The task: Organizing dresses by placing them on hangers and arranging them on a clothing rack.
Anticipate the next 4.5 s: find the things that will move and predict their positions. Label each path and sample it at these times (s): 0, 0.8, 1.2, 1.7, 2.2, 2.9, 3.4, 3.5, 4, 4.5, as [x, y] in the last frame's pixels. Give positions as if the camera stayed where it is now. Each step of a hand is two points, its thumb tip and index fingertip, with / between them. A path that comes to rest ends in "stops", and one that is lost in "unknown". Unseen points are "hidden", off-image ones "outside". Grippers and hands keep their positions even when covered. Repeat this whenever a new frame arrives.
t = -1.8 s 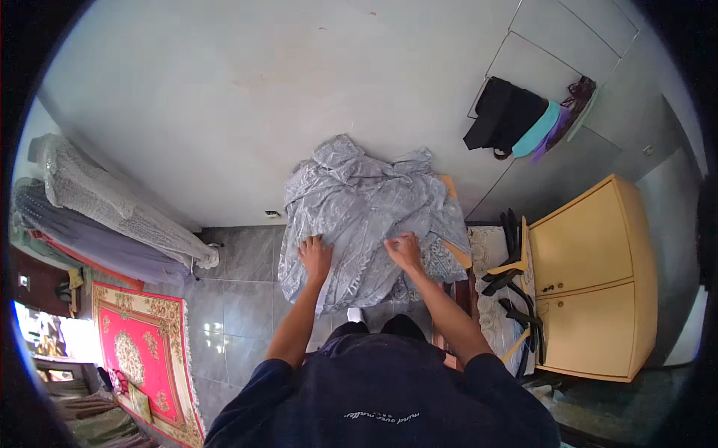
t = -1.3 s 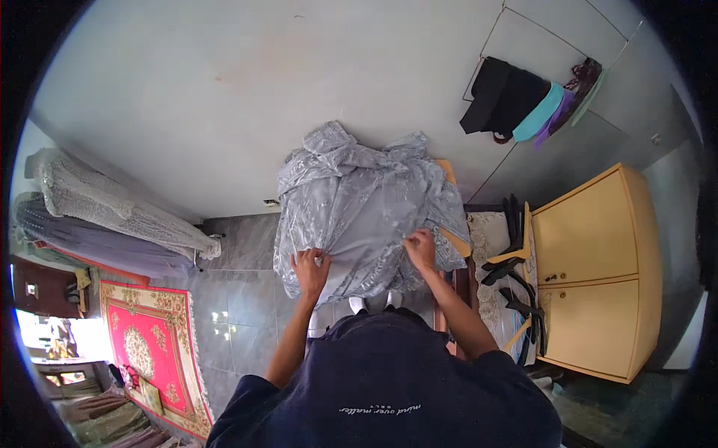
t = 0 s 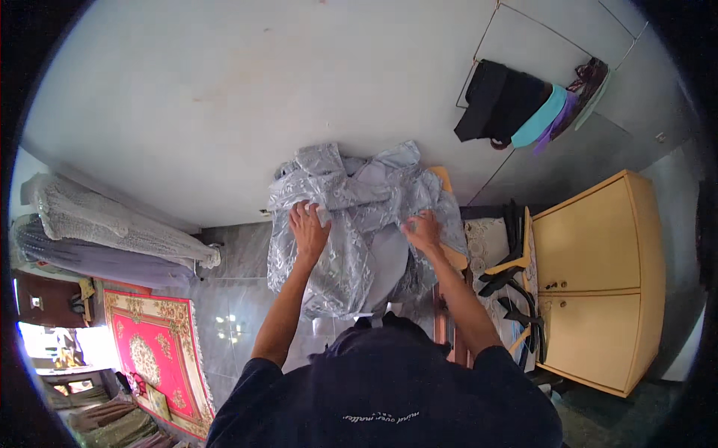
silver-gray embroidered dress: [361, 230] [355, 244] [353, 244] [351, 241] [351, 234] [356, 187] [358, 216] [356, 222] [374, 150] [370, 213]
left hand: [326, 221]/[316, 204] [281, 265]/[271, 254] [314, 248]/[295, 234] [304, 255]/[292, 249] [300, 252]/[291, 246] [227, 70]/[206, 67] [155, 13]/[146, 17] outside/[136, 6] [216, 2]/[197, 2] [343, 202]/[326, 182]
right hand: [400, 226]/[408, 220] [404, 251]/[405, 246] [371, 230]/[381, 208] [387, 218]/[385, 201] [396, 208]/[398, 203] [493, 68]/[506, 65] outside outside outside [393, 183]/[394, 169]

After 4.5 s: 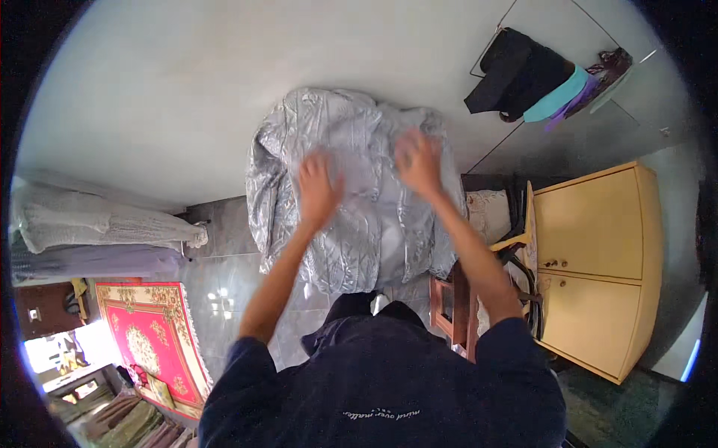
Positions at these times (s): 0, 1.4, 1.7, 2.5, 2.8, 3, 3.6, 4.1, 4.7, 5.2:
black hanger with metal hook: [530, 298] [530, 298] [530, 298] [530, 298] [557, 294] [563, 304] [556, 320] [510, 279] [402, 245] [421, 223]
left hand: [342, 175]/[322, 153] [471, 248]/[481, 229] [497, 265]/[507, 257] [516, 278]/[524, 268] [519, 282]/[525, 273] [518, 288]/[524, 279] [525, 304]/[535, 298] [455, 278]/[470, 265] [360, 265]/[360, 249] [354, 202]/[352, 193]
right hand: [398, 154]/[400, 138] [500, 287]/[513, 279] [514, 313]/[525, 309] [511, 327]/[521, 325] [532, 325]/[545, 321] [542, 315]/[558, 311] [542, 324]/[548, 323] [496, 283]/[505, 277] [411, 243]/[420, 236] [430, 234]/[437, 232]

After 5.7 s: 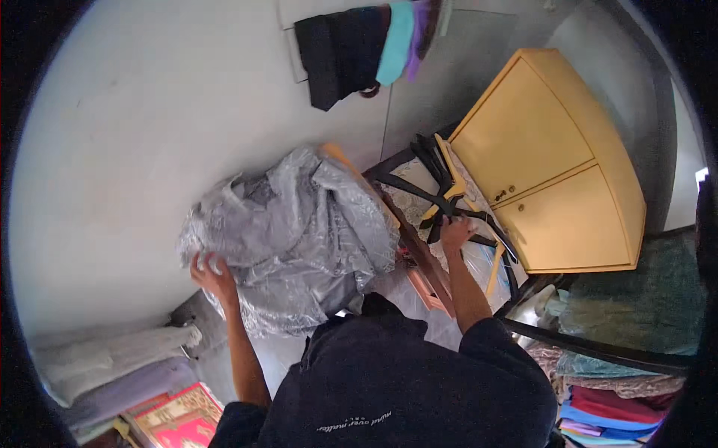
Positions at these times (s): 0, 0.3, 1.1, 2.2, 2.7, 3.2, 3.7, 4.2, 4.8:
silver-gray embroidered dress: [294, 246] [336, 219] [336, 219] [260, 274] [306, 264] [349, 276] [389, 324] [404, 412] [299, 334]
black hanger with metal hook: [440, 202] [465, 208] stops
left hand: [218, 259]/[210, 254] [300, 249]/[294, 238] [421, 219]/[418, 200] [305, 297]/[296, 292] [302, 199]/[313, 188] [321, 177]/[321, 168] [150, 259]/[138, 259] unknown
right hand: [443, 213]/[452, 219] [469, 222]/[476, 224] [460, 217]/[470, 213] [270, 263]/[283, 257] [382, 307]/[393, 297] [476, 253]/[480, 240] [516, 101]/[515, 90] unknown

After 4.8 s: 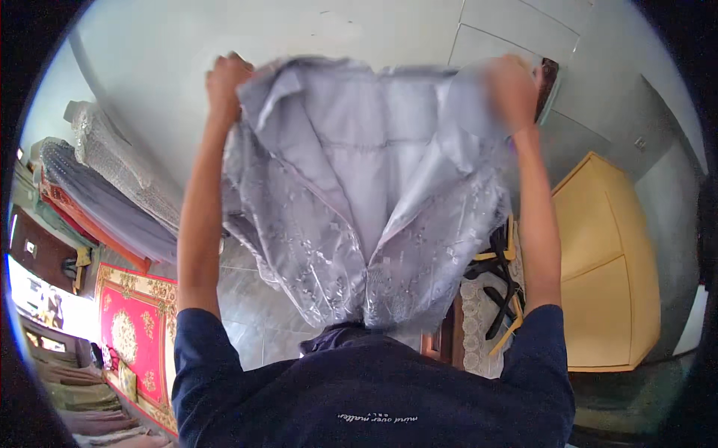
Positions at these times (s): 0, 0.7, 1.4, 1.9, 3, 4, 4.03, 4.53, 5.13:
silver-gray embroidered dress: [365, 207] [369, 223] [365, 218] stops
black hanger with metal hook: [500, 267] [500, 267] [500, 267] [500, 267] [500, 267] [503, 229] [492, 224] [395, 213] [432, 228]
left hand: [253, 69]/[238, 69] [332, 187]/[321, 185] [359, 212]/[358, 201] [325, 242]/[322, 232] [495, 290]/[501, 281] [481, 242]/[475, 236] [471, 239]/[466, 232] [382, 218]/[385, 214] [375, 181]/[363, 171]
right hand: [485, 73]/[491, 71] [421, 192]/[431, 199] [405, 205]/[415, 207] [374, 190]/[375, 182] [512, 304]/[517, 306] [466, 251]/[478, 244] [463, 247]/[476, 239] [409, 225]/[417, 218] [440, 249]/[448, 251]

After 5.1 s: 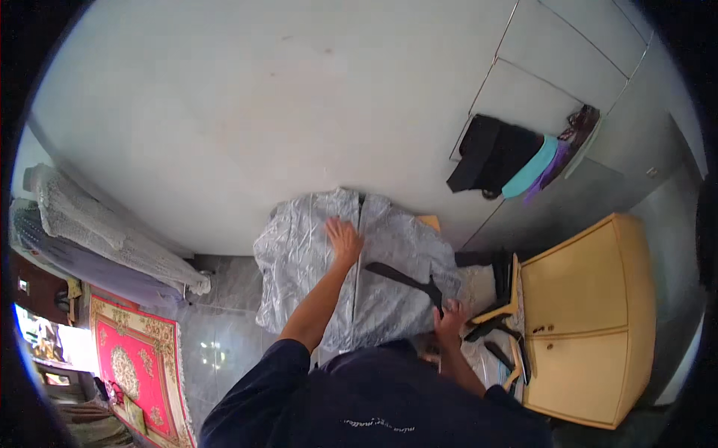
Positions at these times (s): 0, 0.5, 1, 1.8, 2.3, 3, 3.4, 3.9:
black hanger with metal hook: [429, 289] [432, 259] [423, 253] [348, 255] [362, 249] [359, 214] stops
left hand: [363, 235]/[349, 224] [356, 228]/[341, 225] [320, 225]/[315, 224] [344, 251]/[341, 246] [339, 259]/[332, 251] [381, 236]/[381, 222] [349, 245]/[352, 237] [341, 316]/[339, 310]
right hand: [437, 309]/[445, 309] [440, 277]/[445, 279] [428, 271]/[434, 272] [353, 236]/[359, 228] [376, 237]/[384, 237] [396, 254]/[402, 255] [395, 287]/[399, 283] [353, 328]/[359, 319]

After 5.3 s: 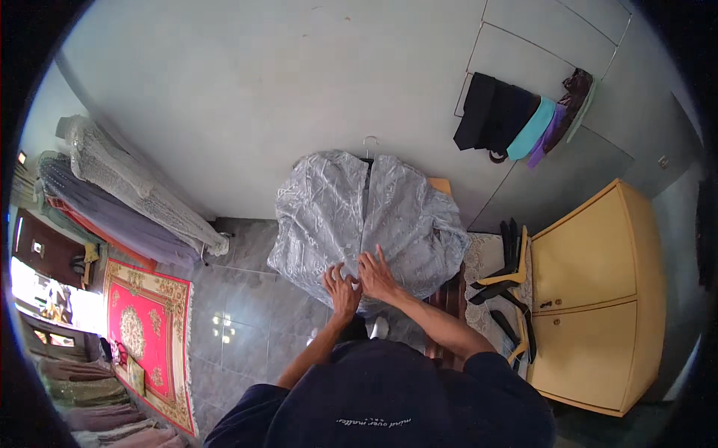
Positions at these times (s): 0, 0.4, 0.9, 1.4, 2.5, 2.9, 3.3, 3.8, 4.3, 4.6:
silver-gray embroidered dress: [365, 230] [367, 239] [364, 223] [366, 229] [366, 223] [365, 222] [361, 216] [357, 226] [366, 227] [362, 212]
black hanger with metal hook: [368, 161] [368, 161] [368, 161] [368, 161] [368, 161] [368, 161] [368, 161] [368, 161] [366, 165] [375, 141]
left hand: [360, 283]/[354, 280] [364, 295]/[358, 291] [367, 261]/[357, 254] [367, 260]/[360, 255] [366, 260]/[361, 255] [363, 263]/[358, 258] [368, 269]/[364, 260] [365, 288]/[360, 279] [346, 181]/[336, 164] [345, 172]/[334, 157]
right hand: [361, 274]/[363, 267] [367, 259]/[364, 251] [370, 247]/[369, 243] [370, 255]/[374, 252] [370, 251]/[372, 247] [368, 252]/[367, 246] [386, 184]/[389, 182] [374, 178]/[378, 178] [374, 168]/[377, 165] [385, 144]/[390, 140]

